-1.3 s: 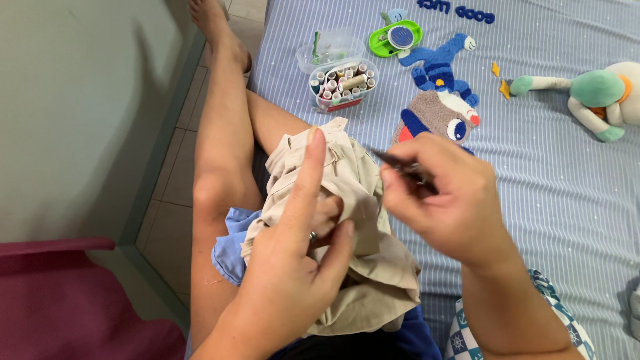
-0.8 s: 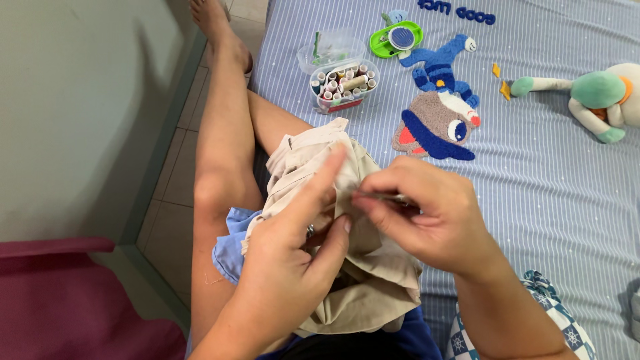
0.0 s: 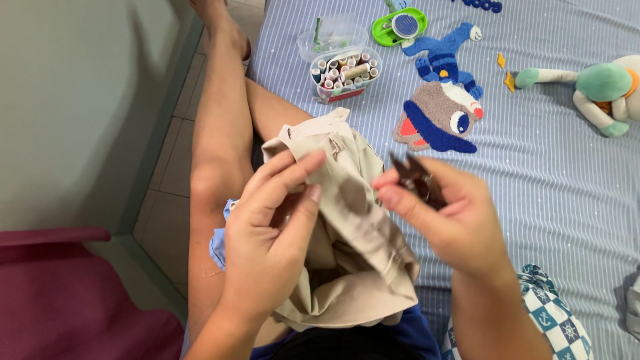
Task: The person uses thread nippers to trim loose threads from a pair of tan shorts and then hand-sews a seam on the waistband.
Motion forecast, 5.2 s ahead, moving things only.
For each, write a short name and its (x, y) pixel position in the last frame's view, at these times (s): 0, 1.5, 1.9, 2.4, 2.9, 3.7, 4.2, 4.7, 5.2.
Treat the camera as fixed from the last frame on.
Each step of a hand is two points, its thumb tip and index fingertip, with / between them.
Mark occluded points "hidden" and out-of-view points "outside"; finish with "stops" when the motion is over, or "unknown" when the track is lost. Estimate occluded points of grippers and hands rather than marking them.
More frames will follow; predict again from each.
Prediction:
tan shorts: (340, 230) (339, 230) (336, 224) (354, 231) (348, 232) (337, 236) stops
dark metal thread nippers: (417, 180) (417, 145) (408, 224) (499, 165) (496, 142) (402, 191) (439, 132) (374, 199) (386, 187)
left hand: (318, 194)/(318, 153) (342, 222)/(322, 156) (322, 209)/(306, 136) (289, 183)/(291, 193) (321, 207)/(343, 209) (310, 188)/(332, 195) (316, 194)/(339, 203) (326, 198)/(346, 205) (325, 197)/(346, 204)
right hand: (388, 196)/(384, 179) (393, 164)/(389, 158) (358, 274)/(386, 209) (483, 188)/(475, 176) (458, 152)/(467, 135) (368, 205)/(372, 178) (410, 132)/(412, 136) (363, 205)/(364, 184) (364, 200)/(360, 179)

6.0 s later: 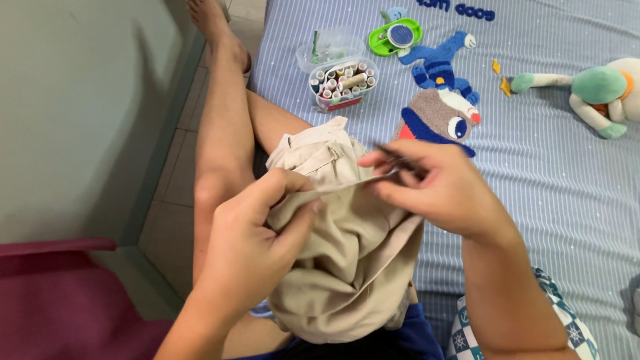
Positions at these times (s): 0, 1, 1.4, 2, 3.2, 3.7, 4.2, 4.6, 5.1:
tan shorts: (342, 238) (336, 232) (334, 232) (335, 231) (345, 233) (348, 235) (349, 240) (346, 231) (351, 223)
dark metal thread nippers: (402, 163) (409, 213) (386, 218) (393, 202) (419, 185) (409, 147) (427, 112) (441, 132) (456, 120)
left hand: (321, 203)/(312, 188) (326, 235)/(317, 185) (334, 243)/(330, 192) (337, 240)/(317, 175) (303, 210)/(301, 192) (339, 217)/(357, 223) (329, 208)/(352, 213) (305, 210)/(294, 207) (271, 209)/(276, 209)
right hand: (376, 190)/(364, 160) (408, 228)/(398, 218) (386, 231)/(379, 221) (373, 221)/(372, 195) (399, 208)/(393, 199) (383, 174)/(378, 157) (405, 124)/(398, 138) (409, 170)/(407, 157) (422, 138)/(427, 131)

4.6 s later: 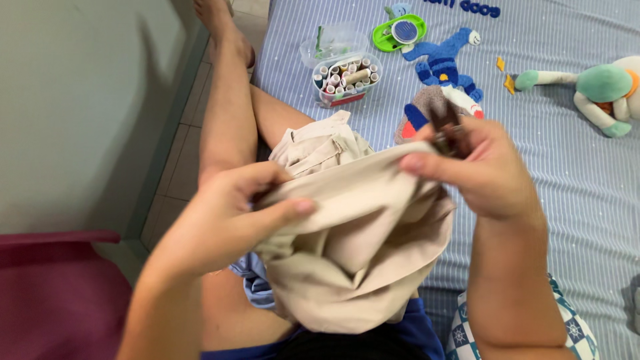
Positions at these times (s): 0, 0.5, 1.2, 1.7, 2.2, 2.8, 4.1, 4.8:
tan shorts: (350, 228) (355, 221) (336, 223) (320, 215) (317, 221) (312, 218) (360, 191) (466, 268)
dark metal thread nippers: (448, 130) (463, 118) (449, 105) (436, 100) (450, 147) (439, 72) (508, 132) (636, 100)
left hand: (309, 205)/(299, 203) (275, 204)/(280, 204) (266, 185)/(264, 191) (221, 187)/(227, 188) (217, 211)/(216, 191) (176, 219)/(152, 236) (298, 193)/(298, 183) (290, 322)/(288, 313)
right hand: (414, 167)/(413, 155) (428, 136)/(433, 129) (395, 121)/(391, 106) (442, 103)/(420, 111) (427, 181)/(417, 173) (408, 114)/(401, 106) (478, 153)/(478, 146) (578, 123)/(577, 112)

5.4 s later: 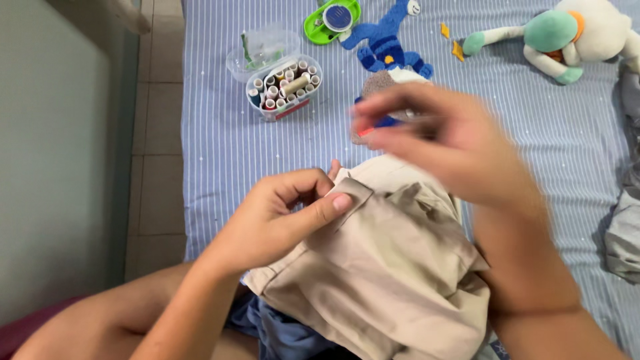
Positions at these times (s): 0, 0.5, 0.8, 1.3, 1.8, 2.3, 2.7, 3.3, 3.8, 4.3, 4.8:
tan shorts: (385, 265) (390, 252) (410, 229) (365, 182) (371, 175) (397, 220) (440, 252) (377, 182) (366, 170) (359, 162) (360, 154)
dark metal thread nippers: (415, 124) (462, 253) (537, 119) (351, 61) (352, 73) stops
left hand: (342, 205)/(334, 215) (347, 264)/(367, 194) (350, 222)/(380, 194) (328, 150)/(335, 114) (323, 135)/(330, 101) (337, 162)/(343, 118) (358, 188)/(354, 138) (320, 157)/(309, 101) (323, 151)/(318, 98) (322, 152)/(315, 103) (317, 145)/(308, 95)
right hand: (386, 146)/(375, 122) (449, 271)/(429, 246) (514, 132)/(503, 135) (344, 70)/(354, 63) (413, 217)/(401, 189) (477, 281)/(468, 258) (487, 215)/(483, 193) (333, 130)/(327, 127) (333, 123)/(336, 122) (345, 112)/(349, 101) (380, 62)/(376, 75)

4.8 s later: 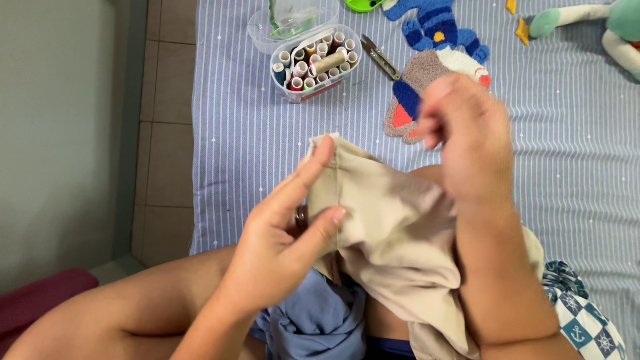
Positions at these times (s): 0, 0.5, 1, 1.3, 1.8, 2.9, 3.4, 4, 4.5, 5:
tan shorts: (400, 240) (422, 256) (404, 256) (411, 263) (434, 306) (404, 279) (404, 279) (408, 283) stops
sewing needle with thread: hidden hidden hidden (412, 45) (329, 175) hidden hidden hidden hidden hidden
left hand: (341, 215)/(328, 145) (318, 195)/(325, 161) (329, 196)/(333, 155) (332, 203)/(344, 165) (355, 256)/(391, 204) (347, 239)/(369, 185) (350, 235)/(367, 179) (351, 238)/(368, 183) (353, 235)/(370, 181) (352, 232)/(368, 180)
right hand: (435, 87)/(427, 108) (371, 74)/(372, 68) (371, 76)/(368, 71) (413, 43)/(411, 42) (343, 165)/(332, 167) (361, 198)/(348, 198) (359, 197)/(344, 198) (361, 202)/(342, 200) (361, 198)/(339, 196) (361, 198)/(337, 193)

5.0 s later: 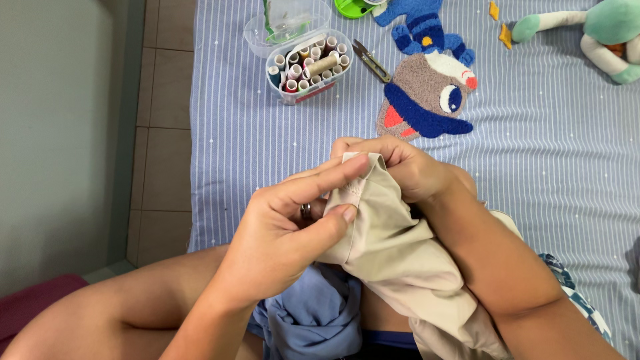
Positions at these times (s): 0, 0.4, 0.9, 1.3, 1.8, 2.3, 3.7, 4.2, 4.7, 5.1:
tan shorts: (402, 258) (406, 255) (414, 264) (416, 318) (393, 282) (388, 244) (393, 244) (401, 247) (400, 249) (397, 262)
sewing needle with thread: hidden hidden hidden (319, 228) (315, 183) (334, 156) (481, 38) outside (398, 163) (350, 182)
left hand: (348, 215)/(363, 166) (350, 209)/(362, 162) (346, 212)/(350, 157) (313, 228)/(311, 166) (310, 202)/(302, 139) (325, 180)/(321, 129) (322, 181)/(318, 128) (316, 188)/(326, 148) (328, 199)/(328, 149) (330, 205)/(334, 156)
right hand: (356, 185)/(333, 181) (356, 186)/(336, 186) (382, 135)/(373, 116) (331, 230)/(328, 222) (326, 188)/(318, 168) (346, 157)/(346, 153) (497, 53)/(472, 78) outside/(612, 48) (417, 163)/(410, 152) (367, 184)/(366, 175)

